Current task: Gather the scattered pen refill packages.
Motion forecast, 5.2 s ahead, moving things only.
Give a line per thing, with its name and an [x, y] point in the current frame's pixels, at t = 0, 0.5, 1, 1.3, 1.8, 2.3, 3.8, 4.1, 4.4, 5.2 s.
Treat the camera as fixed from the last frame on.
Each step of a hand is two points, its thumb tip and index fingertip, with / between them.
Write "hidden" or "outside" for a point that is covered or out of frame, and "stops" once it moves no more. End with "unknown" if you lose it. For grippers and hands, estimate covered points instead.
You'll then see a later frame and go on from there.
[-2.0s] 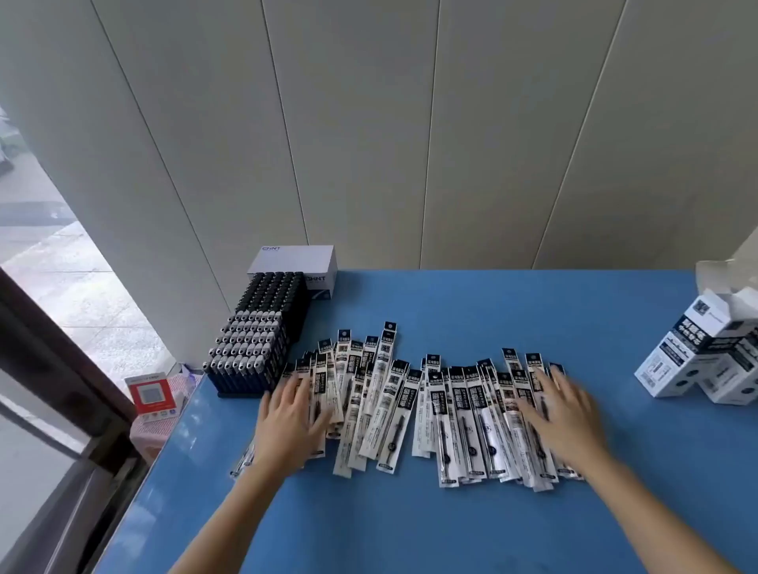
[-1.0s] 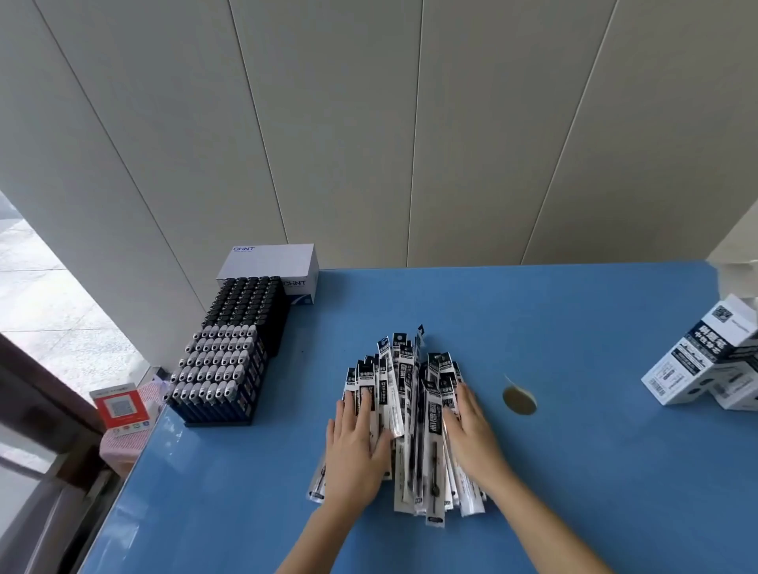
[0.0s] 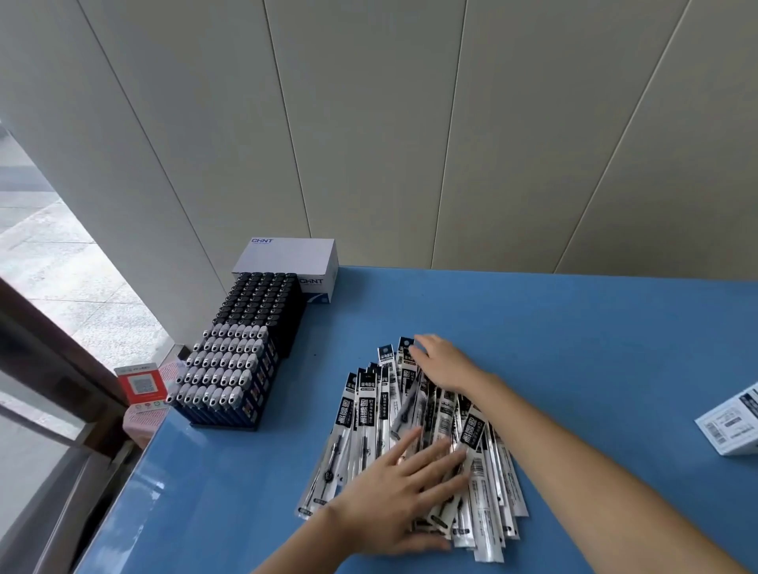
bunch of pen refill packages: hidden hidden hidden hidden hidden hidden [455, 458] [465, 465] [479, 462] [498, 466]
left hand: [448, 536]/[462, 465] [427, 509]/[437, 451] [420, 507]/[433, 448] [351, 514]/[375, 467] [453, 558]/[488, 517] [457, 503]/[457, 427] [337, 454]/[336, 438] [337, 454]/[336, 441] [339, 445]/[339, 439] [340, 437]/[319, 448]
right hand: [410, 345]/[414, 330] [384, 364]/[379, 367] [355, 365]/[351, 362] [335, 375]/[333, 358] [458, 355]/[452, 346] [490, 374]/[484, 359] [437, 441]/[460, 440] [449, 451]/[467, 460] [473, 442]/[474, 451] [490, 444]/[488, 443]

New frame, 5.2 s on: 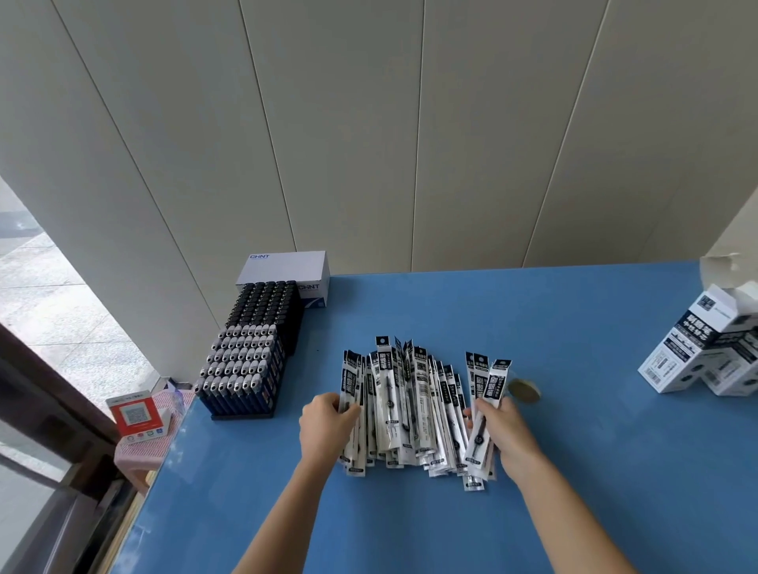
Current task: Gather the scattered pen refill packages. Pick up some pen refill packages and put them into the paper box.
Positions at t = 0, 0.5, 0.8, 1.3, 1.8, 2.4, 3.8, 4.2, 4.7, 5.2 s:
bunch of pen refill packages: [484, 417] [475, 423] [508, 432] [711, 458] outside outside outside outside outside hidden
bunch of pen refill packages: [349, 405] [320, 386] [375, 388] [599, 425] [722, 384] [748, 284] [714, 296] [717, 302] outside [754, 228]
left hand: [350, 409]/[334, 416] [329, 387]/[326, 398] [383, 388]/[378, 399] [596, 427]/[616, 436] [724, 402]/[742, 408] outside [722, 306]/[731, 314] [736, 306]/[733, 321] outside outside
right hand: [476, 399]/[475, 399] [465, 402]/[460, 410] [494, 399]/[480, 412] [689, 434]/[674, 431] outside outside outside/[736, 294] outside/[750, 291] [755, 330]/[746, 291] [753, 329]/[749, 287]

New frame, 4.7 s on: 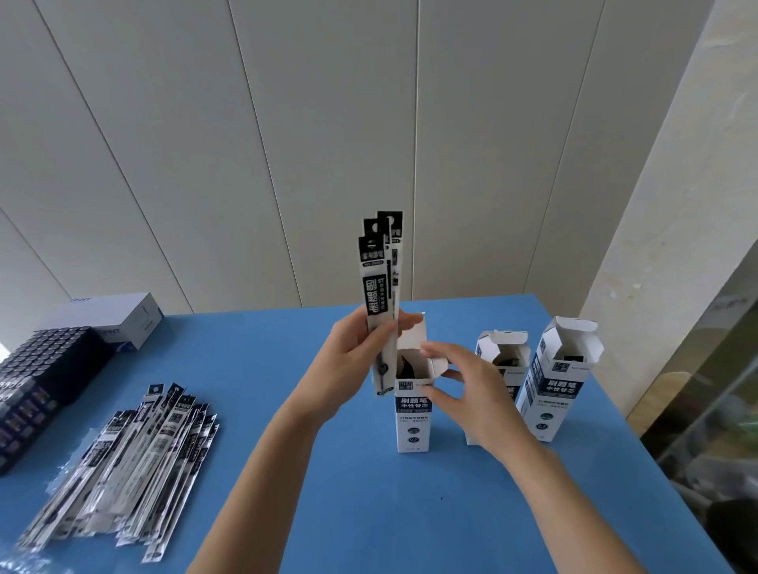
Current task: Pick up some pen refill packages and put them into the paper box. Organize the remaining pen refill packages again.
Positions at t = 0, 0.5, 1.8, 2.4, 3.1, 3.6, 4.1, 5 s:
bunch of pen refill packages: [383, 302] [395, 281] [404, 354] hidden hidden hidden hidden hidden
left hand: [389, 321]/[412, 317] [407, 294]/[412, 303] [406, 363]/[411, 351] [383, 353]/[386, 335] [167, 540]/[178, 546] outside [8, 539]/[19, 523] [83, 473]/[73, 474]
right hand: [420, 384]/[416, 343] [419, 383]/[416, 339] [415, 384]/[432, 329] [418, 380]/[415, 353] [245, 498]/[237, 473] outside [157, 495]/[195, 467] [192, 464]/[187, 470]

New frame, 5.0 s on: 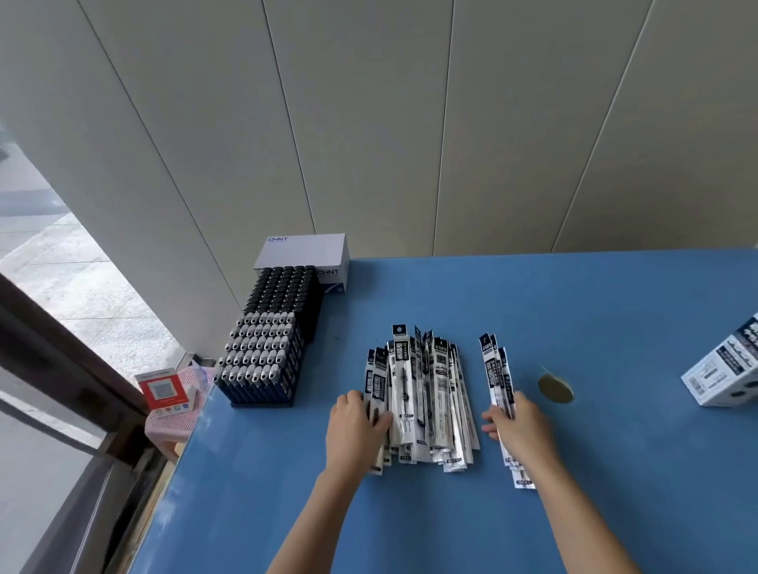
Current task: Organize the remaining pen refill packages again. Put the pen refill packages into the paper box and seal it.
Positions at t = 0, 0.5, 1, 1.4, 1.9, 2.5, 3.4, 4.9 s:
bunch of pen refill packages: [505, 408] [499, 410] [518, 435] [718, 489] outside outside outside outside
bunch of pen refill packages: [375, 406] [360, 398] [383, 402] [577, 437] outside outside outside outside
left hand: [385, 406]/[368, 407] [368, 392]/[347, 412] [393, 404]/[391, 419] [579, 436]/[605, 446] outside outside outside outside
right hand: [493, 404]/[492, 410] [487, 405]/[487, 413] [508, 418]/[490, 420] [710, 466]/[678, 476] outside outside outside outside

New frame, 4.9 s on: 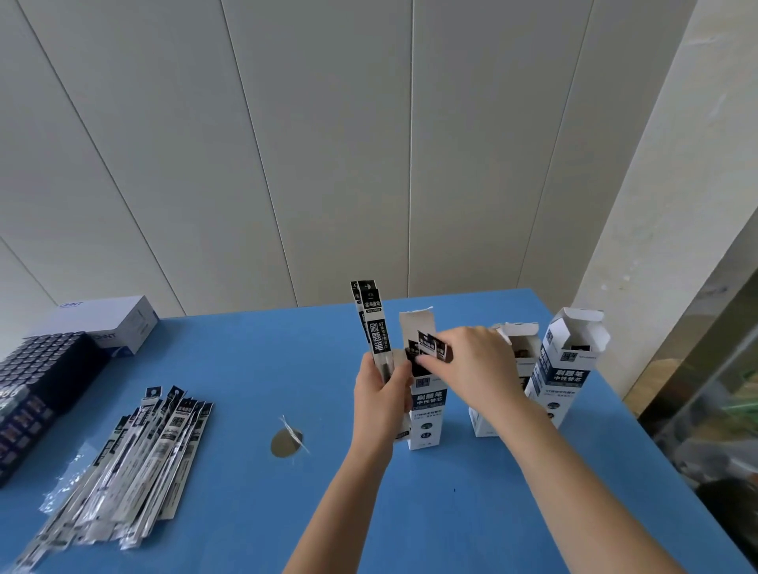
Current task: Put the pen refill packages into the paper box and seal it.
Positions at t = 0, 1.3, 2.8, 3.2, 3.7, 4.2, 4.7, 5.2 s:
bunch of pen refill packages: [379, 349] [381, 324] [374, 353] [382, 357] [386, 334] [406, 316] [427, 330] [419, 334]
left hand: [407, 362]/[402, 366] [387, 334]/[407, 341] [405, 356]/[408, 345] [410, 362]/[412, 349] [408, 348]/[420, 343] [417, 339]/[424, 341] [424, 354]/[424, 352] [427, 345]/[429, 327]
right hand: [410, 346]/[434, 357] [415, 395]/[427, 339] [423, 407]/[421, 367] [424, 409]/[422, 368] [424, 404]/[422, 366] [422, 405]/[420, 364] [420, 403]/[418, 363] [417, 396]/[419, 357]

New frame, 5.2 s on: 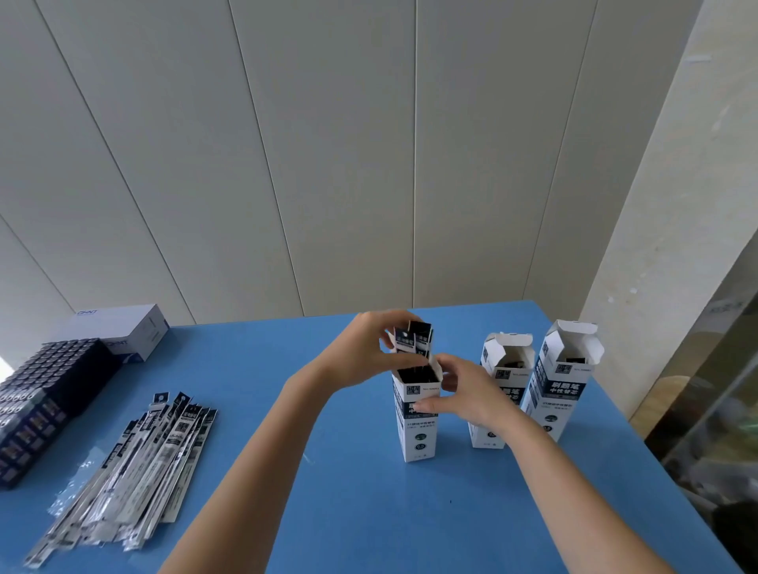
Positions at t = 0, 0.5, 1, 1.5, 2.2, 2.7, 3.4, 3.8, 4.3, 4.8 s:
bunch of pen refill packages: [413, 344] [412, 364] [414, 371] hidden hidden hidden hidden hidden hidden hidden
bunch of pen refill packages: hidden hidden hidden hidden hidden hidden hidden [181, 471] [187, 463] [149, 483]
bunch of pen refill packages: hidden hidden hidden hidden hidden hidden hidden [76, 487] [72, 490] [43, 476]
left hand: [421, 355]/[423, 337] [408, 356]/[417, 358] [408, 357]/[423, 365] [345, 375]/[352, 362] [188, 534]/[201, 514] outside [36, 515]/[52, 505] [81, 474]/[78, 492] [89, 473]/[73, 481] [45, 468]/[44, 476]
right hand: [412, 405]/[415, 367] [408, 403]/[416, 369] [410, 406]/[415, 371] [414, 434]/[420, 389] [297, 559]/[297, 542] outside [152, 476]/[179, 466] [177, 465]/[191, 475] [184, 465]/[186, 475] [146, 484]/[139, 487]

